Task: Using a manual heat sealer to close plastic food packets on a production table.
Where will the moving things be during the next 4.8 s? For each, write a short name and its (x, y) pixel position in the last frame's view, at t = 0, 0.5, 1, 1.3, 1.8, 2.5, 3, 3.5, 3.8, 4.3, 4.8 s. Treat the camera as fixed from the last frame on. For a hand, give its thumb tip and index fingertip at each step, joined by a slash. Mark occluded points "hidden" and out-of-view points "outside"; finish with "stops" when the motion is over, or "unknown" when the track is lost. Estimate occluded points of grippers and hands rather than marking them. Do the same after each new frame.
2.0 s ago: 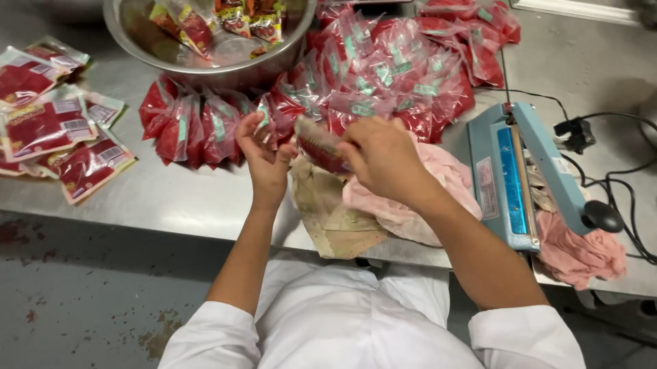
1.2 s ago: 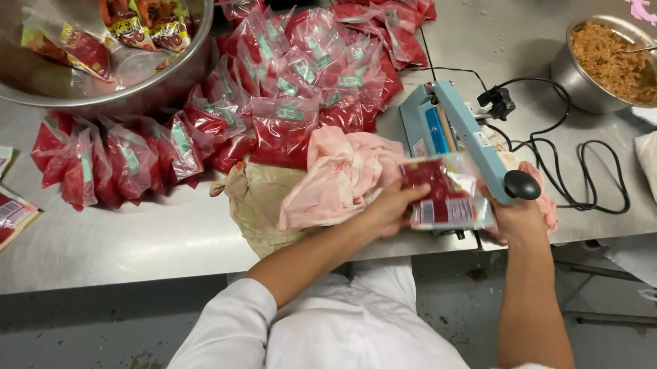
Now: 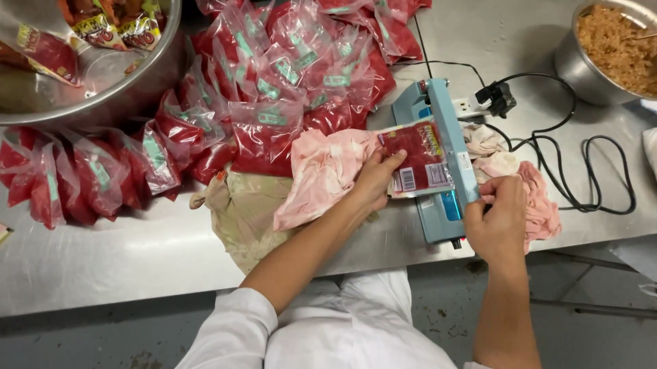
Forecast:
red printed food packet: (416, 158) (415, 157) (416, 158) (415, 158) (418, 153) (386, 156) (226, 207) (249, 211) (247, 216) (228, 219) (228, 219)
pale pink wiping cloth: (324, 172) (324, 172) (324, 172) (324, 172) (324, 172) (324, 172) (333, 170) (344, 196) (361, 193) (362, 177) (356, 209)
blue heat sealer with lever arm: (450, 162) (449, 160) (448, 160) (445, 159) (447, 159) (446, 162) (434, 176) stops
left hand: (411, 151)/(400, 146) (411, 155)/(401, 145) (406, 155)/(401, 147) (404, 156)/(399, 147) (418, 158)/(411, 138) (384, 155)/(375, 135) (213, 207)/(209, 170) (262, 209)/(262, 184) (265, 205)/(264, 174) (388, 223)/(379, 168) (350, 173)/(361, 160)
right hand: (481, 202)/(486, 193) (480, 202)/(485, 195) (490, 196)/(486, 184) (484, 201)/(482, 192) (486, 203)/(485, 197) (492, 159)/(503, 152) (355, 172)/(367, 164) (327, 232)/(297, 194) (338, 199)/(326, 179) (412, 121)/(423, 112) (356, 180)/(382, 155)

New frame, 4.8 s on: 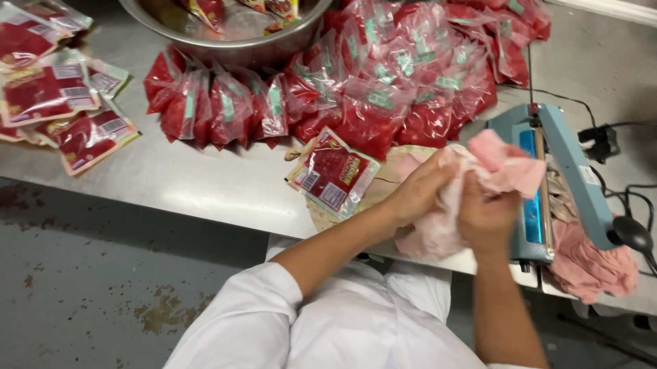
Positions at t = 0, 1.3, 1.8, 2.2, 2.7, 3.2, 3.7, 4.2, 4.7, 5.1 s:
red printed food packet: (333, 172) (342, 171) (361, 179) (348, 185) (353, 186) (351, 179) (354, 178) (353, 179) (352, 185) (347, 184)
pale pink wiping cloth: (467, 190) (405, 191) (419, 215) (447, 207) (457, 218) (479, 223) (458, 226) (453, 232) (457, 231) (463, 229)
left hand: (453, 163)/(464, 155) (318, 200)/(317, 202) (318, 198)/(318, 203) (309, 190)/(310, 197) (308, 189)/(307, 196) (366, 212)/(362, 211) (372, 208)/(365, 214) (367, 204)/(362, 210) (359, 232)/(358, 233) (358, 231)/(357, 233)
right hand: (465, 167)/(500, 150) (327, 201)/(325, 190) (350, 234)/(338, 211) (386, 207)/(373, 190) (408, 231)/(391, 221) (420, 206)/(419, 200) (398, 221)/(385, 209) (391, 227)/(376, 212) (391, 229)/(377, 223) (404, 206)/(384, 190)

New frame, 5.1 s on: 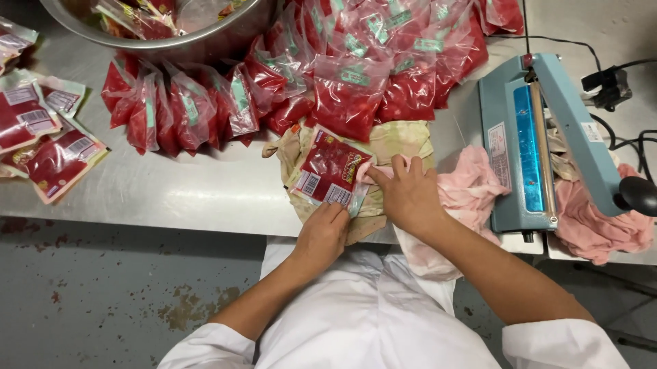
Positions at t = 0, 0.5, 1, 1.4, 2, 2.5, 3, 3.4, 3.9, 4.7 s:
red printed food packet: (333, 171) (335, 171) (337, 171) (269, 200) outside outside stops
red printed food packet: hidden hidden hidden (90, 19) (90, 19) (142, 24) outside (322, 167) (352, 166) (352, 174)
pale pink wiping cloth: (458, 205) (461, 206) (461, 207) (447, 223) (437, 175) (441, 169) (440, 184) (451, 159) stops
left hand: (348, 220)/(347, 222) (347, 221)/(347, 223) (356, 217)/(351, 211) (234, 175)/(238, 175) outside outside outside (317, 165)/(317, 163) (324, 159)/(322, 160) (306, 161)/(313, 168)
right hand: (394, 188)/(371, 173) (389, 196)/(366, 182) (404, 181)/(409, 173) (423, 165)/(424, 147) (402, 127)/(425, 89) (408, 126)/(423, 91) (405, 107)/(416, 79) (338, 145)/(334, 133) (386, 160)/(385, 158) (395, 173)/(393, 171)

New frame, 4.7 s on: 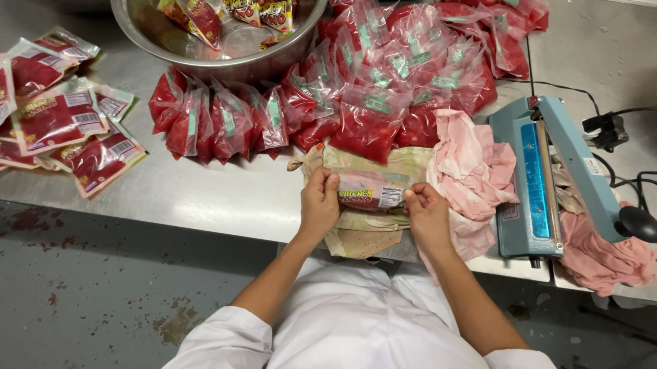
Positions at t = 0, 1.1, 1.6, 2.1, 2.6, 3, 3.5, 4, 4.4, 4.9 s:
red printed food packet: (371, 190) (370, 182) (351, 177) (348, 184) (345, 191) (348, 183) (350, 183) (352, 183) (356, 174) (354, 176)
pale pink wiping cloth: (468, 174) (455, 183) (391, 192) (387, 204) (407, 206) (406, 187) (376, 199) (412, 189) (458, 157) (475, 142)
left hand: (330, 174)/(336, 181) (334, 164)/(338, 168) (336, 167)/(337, 165) (334, 182)/(337, 184) (339, 174)/(342, 179) (328, 170)/(330, 171) (326, 179)/(330, 187) (334, 170)/(335, 175) (327, 163)/(330, 166) (327, 167)/(329, 169)
right hand: (410, 192)/(409, 189) (453, 266)/(421, 239) (399, 148)/(407, 127) (347, 189)/(331, 165) (391, 180)/(386, 173) (390, 189)/(400, 135) (356, 180)/(355, 173) (436, 158)/(435, 156) (412, 177)/(445, 140) (377, 169)/(377, 137)

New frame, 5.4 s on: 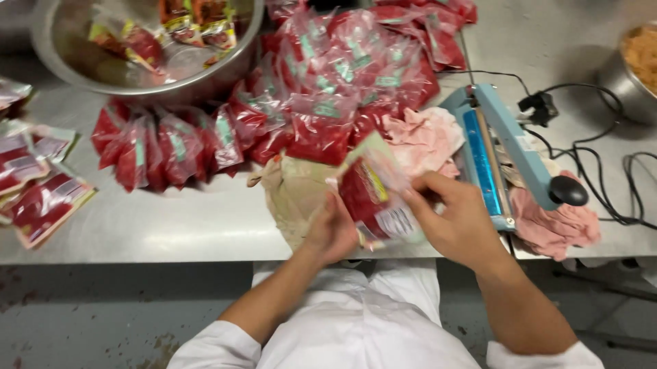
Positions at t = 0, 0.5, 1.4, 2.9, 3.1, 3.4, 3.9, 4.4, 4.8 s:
red printed food packet: (377, 195) (485, 197) (473, 158) (470, 161) (462, 157) (468, 155) (464, 157) stops
left hand: (334, 188)/(362, 179) (470, 190)/(465, 180) (484, 146)/(456, 150) (462, 154)/(453, 148) (464, 152)/(448, 148) (464, 145)/(453, 142) (456, 146)/(445, 145) stops
right hand: (404, 194)/(404, 199) (540, 184)/(535, 193) (485, 119)/(488, 131) (544, 173)/(548, 153) (525, 197)/(527, 177) stops

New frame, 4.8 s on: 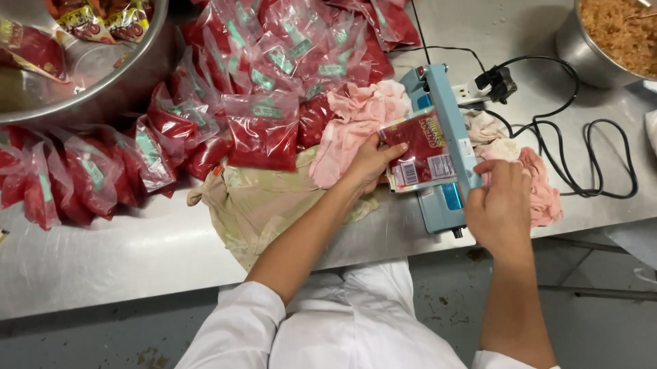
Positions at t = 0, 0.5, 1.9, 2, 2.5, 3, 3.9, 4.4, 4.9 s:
red printed food packet: (419, 152) (421, 150) (263, 224) (273, 223) (276, 218) (272, 221) (251, 219) stops
pale pink wiping cloth: (354, 127) (354, 127) (354, 127) (354, 127) (354, 127) (354, 127) (342, 161) (358, 148) (343, 177)
left hand: (408, 145)/(397, 138) (410, 144)/(399, 131) (235, 202)/(215, 178) (256, 204)/(251, 180) (280, 214)/(275, 186) (265, 211)/(262, 185) (288, 258)/(290, 251) (289, 259)/(288, 252) (290, 259)/(288, 260)
right hand: (486, 193)/(482, 175) (484, 192)/(480, 180) (297, 208)/(297, 215) (301, 207)/(299, 214) (302, 207)/(300, 215) (299, 208)/(300, 210) (294, 261)/(280, 243) (301, 208)/(286, 194) (303, 263)/(291, 251)

